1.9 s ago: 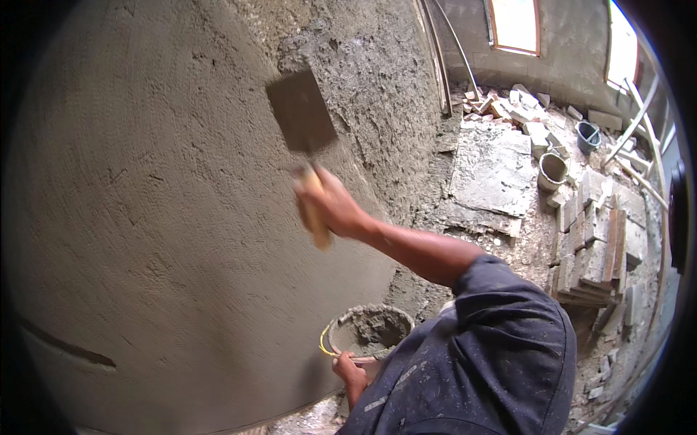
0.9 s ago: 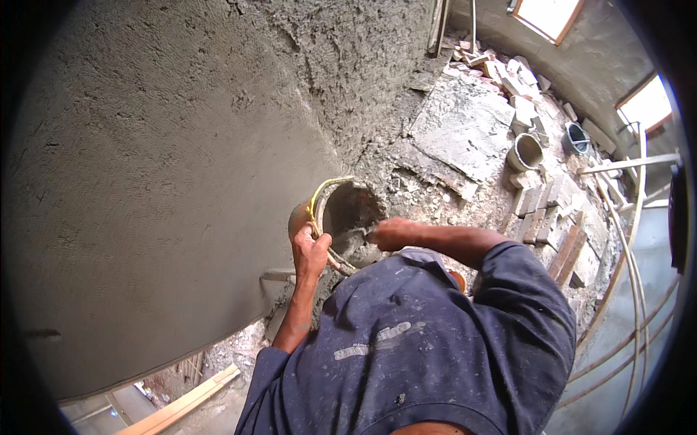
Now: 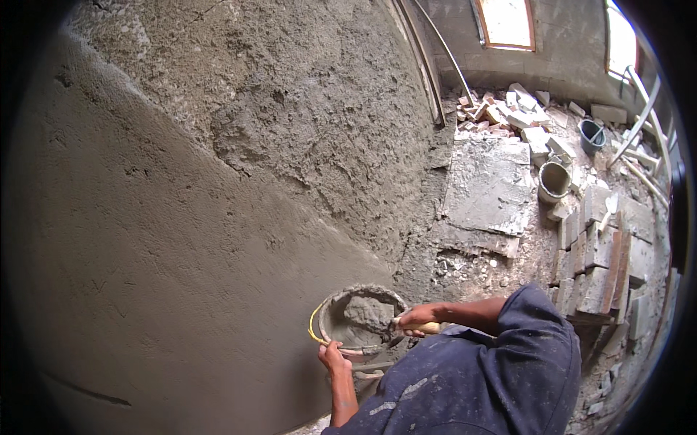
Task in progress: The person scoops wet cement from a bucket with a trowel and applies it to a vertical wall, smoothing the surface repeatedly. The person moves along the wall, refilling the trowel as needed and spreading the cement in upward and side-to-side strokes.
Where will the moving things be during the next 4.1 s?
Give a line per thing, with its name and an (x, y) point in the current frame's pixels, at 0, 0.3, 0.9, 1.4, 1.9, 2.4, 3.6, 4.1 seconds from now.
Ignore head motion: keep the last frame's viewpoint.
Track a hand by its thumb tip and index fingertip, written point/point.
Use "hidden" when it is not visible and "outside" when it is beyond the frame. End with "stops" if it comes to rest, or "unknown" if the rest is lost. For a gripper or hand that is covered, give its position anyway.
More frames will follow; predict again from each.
trowel with wooden handle: (378, 316) (382, 197) (359, 32) (395, 306) (406, 296) (399, 306) (360, 79) (412, 254)
cement bucket with yellow handle: (362, 322) (356, 344) (359, 350) (377, 315) (393, 295) (380, 293) (381, 286) (392, 260)
left hand: (337, 343)/(332, 343) (334, 359)/(331, 358) (338, 365)/(332, 363) (354, 325)/(355, 327) (382, 310)/(377, 310) (374, 312)/(370, 314) (360, 299)/(356, 300) (378, 270)/(376, 271)
right hand: (398, 326)/(396, 332) (402, 228)/(396, 233) (339, 84)/(349, 76) (414, 313)/(411, 312) (426, 307)/(422, 303) (419, 320)/(417, 318) (363, 104)/(364, 95) (430, 265)/(425, 263)

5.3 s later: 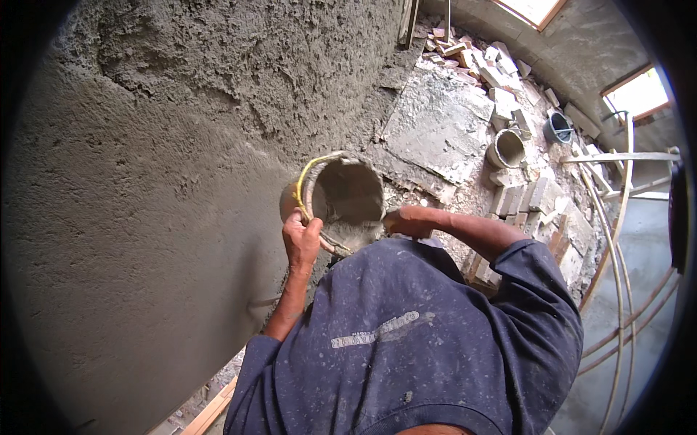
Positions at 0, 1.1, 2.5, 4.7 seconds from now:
trowel with wooden handle: (368, 229) (383, 140) (340, 177) (411, 106)
cement bucket with yellow handle: (335, 203) (326, 194) (340, 180) (329, 185)
left hand: (314, 220)/(311, 222) (297, 208)/(294, 208) (312, 188)/(309, 187) (295, 200)/(295, 201)
right hand: (390, 225)/(385, 218) (407, 170)/(398, 168) (352, 198)/(350, 190) (441, 144)/(428, 141)

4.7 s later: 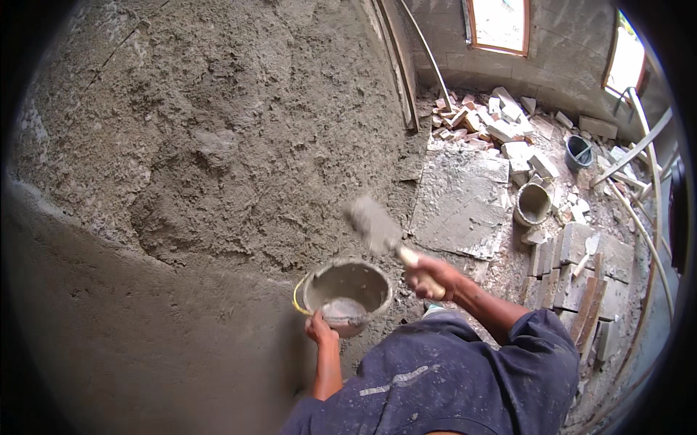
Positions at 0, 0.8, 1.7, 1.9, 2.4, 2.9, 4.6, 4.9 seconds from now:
trowel with wooden handle: (383, 233) (343, 274) (441, 212) (473, 203) (498, 183) (497, 221) stops
cement bucket with yellow handle: (346, 297) (345, 356) (427, 261) (440, 239) (484, 206) (487, 216) stops
left hand: (318, 312)/(319, 312) (330, 366)/(332, 366) (426, 289)/(412, 282) (413, 293)/(406, 297) (408, 361)/(408, 368) (406, 338)/(406, 346) (160, 344)/(167, 358) (213, 296)/(275, 249)
right hand: (414, 262)/(406, 258) (366, 308)/(362, 290) (428, 249)/(430, 245) (459, 234)/(459, 235) (488, 208)/(491, 209) (489, 237)/(495, 240) (459, 272)/(465, 274) (473, 245)/(477, 246)

